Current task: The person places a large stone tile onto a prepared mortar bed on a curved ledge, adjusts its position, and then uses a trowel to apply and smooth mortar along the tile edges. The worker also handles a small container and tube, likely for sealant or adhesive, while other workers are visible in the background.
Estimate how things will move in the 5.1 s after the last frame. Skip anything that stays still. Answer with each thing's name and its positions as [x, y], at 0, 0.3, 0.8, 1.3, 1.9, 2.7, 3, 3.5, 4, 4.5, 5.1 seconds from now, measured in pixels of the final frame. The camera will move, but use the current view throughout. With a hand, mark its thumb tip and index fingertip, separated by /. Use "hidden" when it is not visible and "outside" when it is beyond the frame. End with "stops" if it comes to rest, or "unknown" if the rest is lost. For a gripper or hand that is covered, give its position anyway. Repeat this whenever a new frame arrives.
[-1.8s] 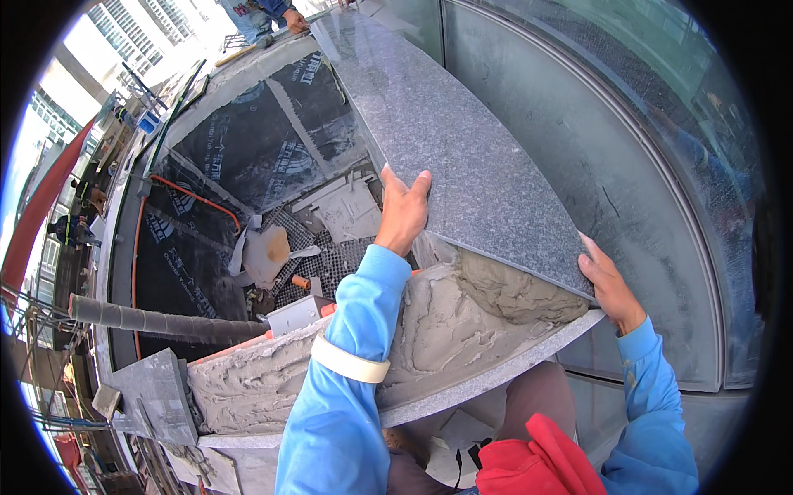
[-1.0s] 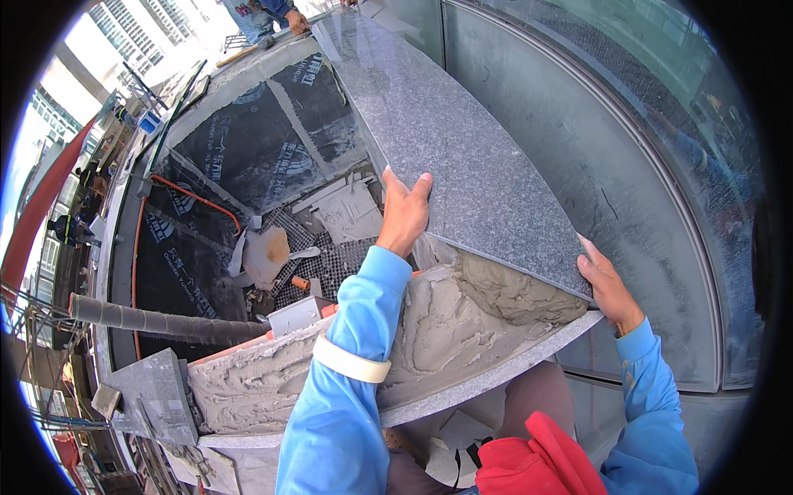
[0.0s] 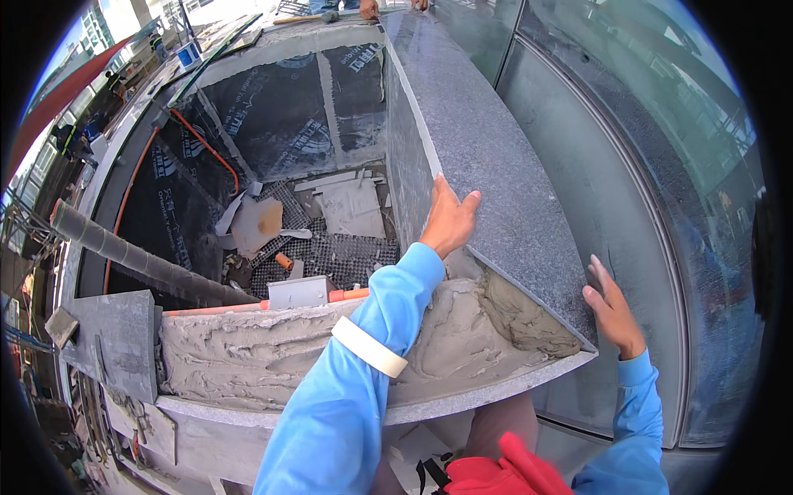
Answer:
long grey granite tile: [486, 167] [460, 94] [498, 124] [509, 121] [512, 125] [503, 141] [492, 159] [459, 168] [448, 79] stops
left hand: [476, 193]/[438, 175] [483, 192]/[445, 168] [490, 193]/[455, 171] [496, 189]/[457, 168] [489, 191]/[456, 169] [488, 193]/[447, 174] [475, 191]/[438, 173] [460, 182]/[434, 171] [428, 189]/[388, 159] [341, 407]/[308, 354] outside
right hand: [585, 280]/[593, 249] [437, 155]/[436, 121] [364, 90]/[382, 85] [359, 93]/[377, 72] [369, 100]/[387, 77] [503, 145]/[506, 94] [589, 279]/[604, 240] [591, 361]/[611, 329] [572, 375]/[608, 345] [431, 404]/[452, 342] [189, 345]/[192, 319]

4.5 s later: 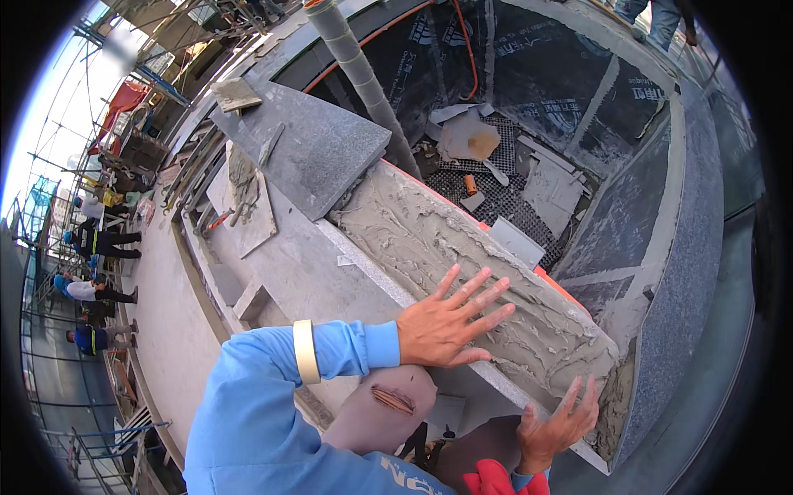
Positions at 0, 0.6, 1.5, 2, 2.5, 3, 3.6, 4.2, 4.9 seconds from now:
left hand: [481, 354]/[501, 300] [305, 395]/[309, 389] [20, 226]/[21, 223] [76, 177]/[80, 178] [137, 211]/[140, 220] [160, 70]/[164, 71] outside outside outside
right hand: [531, 405]/[579, 380] [550, 274]/[551, 250] [491, 105]/[521, 111] [351, 81]/[387, 71] [236, 72]/[250, 63] outside outside outside outside

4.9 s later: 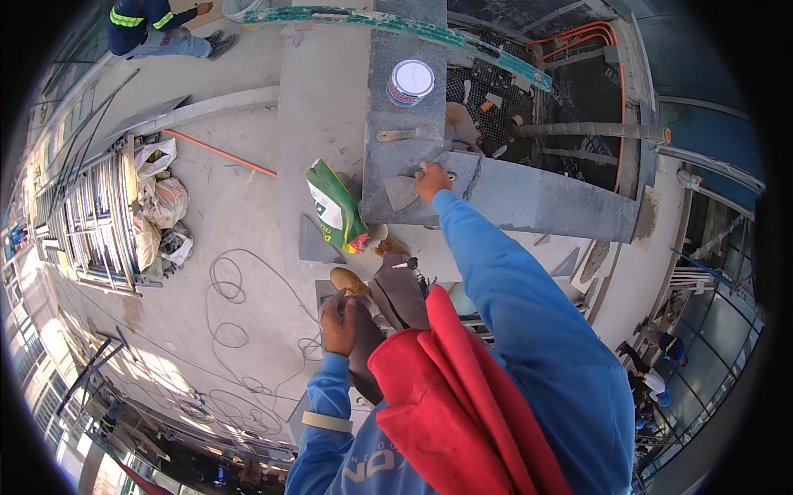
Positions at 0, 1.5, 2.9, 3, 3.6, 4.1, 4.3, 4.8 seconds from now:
wide putty knife: [406, 189] [207, 139] [417, 74] [416, 73] [413, 55] [404, 57] [408, 58] [423, 72]
narrow putty knife: [405, 135] [211, 147] [436, 102] [440, 103] [432, 106] [428, 106] [440, 122] [437, 102]
left hand: [350, 299]/[345, 293] [205, 189]/[215, 196] [403, 74]/[402, 70] [402, 73]/[400, 69] [407, 69]/[405, 66] [400, 72]/[399, 68] [401, 72]/[400, 70] [412, 72]/[411, 69]
right hand: [417, 177]/[421, 165] [220, 138]/[211, 144] [428, 121]/[426, 132] [428, 122]/[425, 132] [425, 115]/[406, 123] [421, 116]/[401, 121] [431, 122]/[423, 138] [430, 114]/[414, 124]

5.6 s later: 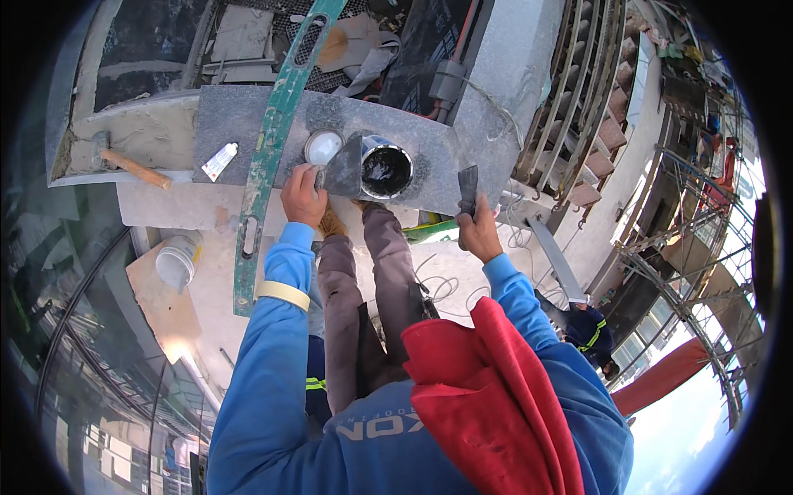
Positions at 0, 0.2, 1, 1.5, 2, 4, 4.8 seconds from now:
wide putty knife: [338, 173] [299, 176] [324, 153] [322, 152] [313, 153] [603, 491] outside
narrow putty knife: [468, 196] [444, 198] [382, 156] [371, 158] [391, 165] [608, 481] outside
left hand: [318, 184]/[316, 168] [313, 187]/[305, 184] [360, 174]/[351, 179] [358, 175]/[349, 181] [354, 174]/[342, 181] outside/[602, 491] outside/[578, 487]
right hand: [460, 207]/[465, 199] [457, 222]/[455, 192] [393, 164]/[393, 158] [382, 169]/[381, 160] [398, 163]/[399, 154] outside/[613, 470] outside

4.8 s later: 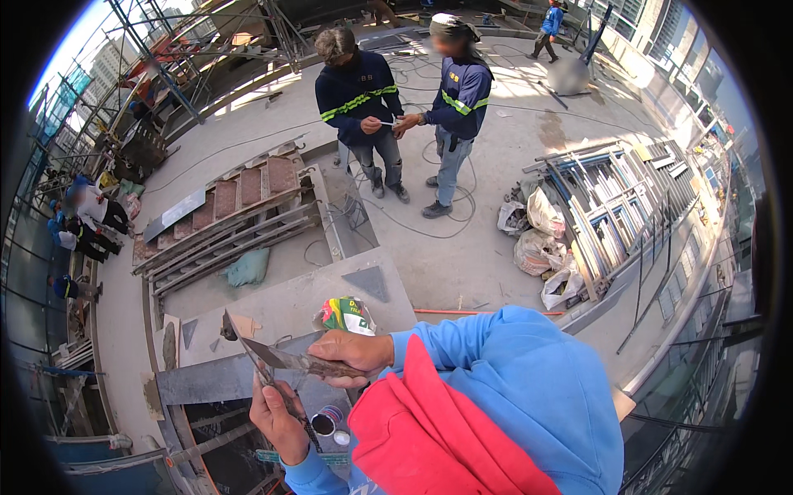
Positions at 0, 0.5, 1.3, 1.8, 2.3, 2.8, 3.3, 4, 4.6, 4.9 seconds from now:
wide putty knife: [254, 359] [271, 341] [248, 410] [343, 488] outside outside [248, 416] [272, 384] [269, 332] [271, 327]
narrow putty knife: [295, 361] [317, 275] [271, 377] [347, 469] outside outside [256, 415] [282, 383] [277, 329] [278, 325]
small white tube: [368, 475] [368, 475] [368, 475] [368, 475] [365, 474] [314, 469] [349, 163] [334, 195] [310, 320] [316, 340]
left hand: [267, 385]/[265, 359] [285, 370]/[276, 349] [265, 413]/[275, 415] [350, 482]/[355, 480] [417, 493]/[420, 492] outside [271, 415]/[266, 418] [300, 385]/[299, 390] [302, 348]/[294, 345] [307, 347]/[297, 341]
right hand: [307, 335]/[313, 373] [324, 310]/[318, 319] [285, 382]/[272, 376] [351, 476]/[350, 481] [375, 473]/[373, 475] [327, 471]/[313, 463] [344, 157]/[357, 147] [338, 177]/[335, 179] [306, 303]/[304, 312] [309, 322]/[311, 337]

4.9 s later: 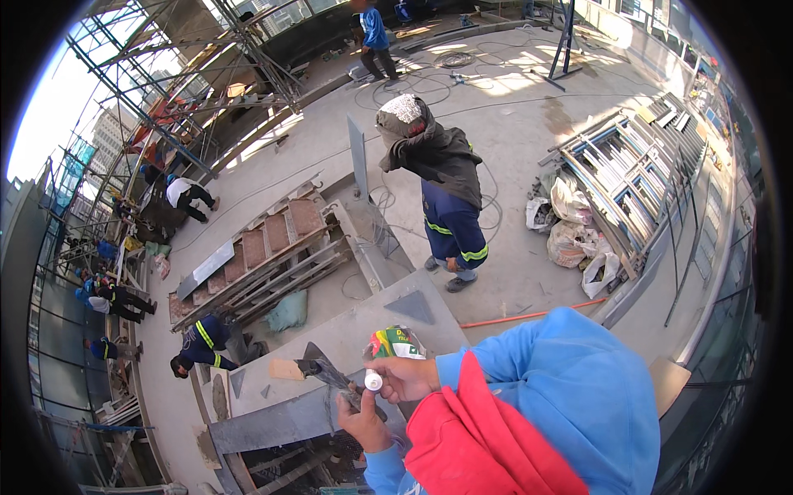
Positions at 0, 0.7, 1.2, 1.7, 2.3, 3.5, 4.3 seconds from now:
wide putty knife: [327, 375] [355, 366] [358, 366] [342, 369] stops
narrow putty knife: [333, 371] [362, 367] [364, 364] [349, 368] [347, 368] stops
small white tube: [373, 380] [388, 387] [394, 386] [377, 384] [375, 387] stops
left hand: [366, 388]/[355, 383] [400, 396]/[385, 384] [406, 391]/[381, 383] [392, 389]/[371, 381] [392, 390]/[371, 385] [394, 392]/[371, 383] [391, 394]/[362, 382]
right hand: [363, 364]/[367, 378] [376, 372]/[390, 395] [382, 368]/[392, 392] [375, 376]/[379, 391] [376, 384]/[384, 399] [382, 381]/[391, 400] [387, 376]/[393, 398]

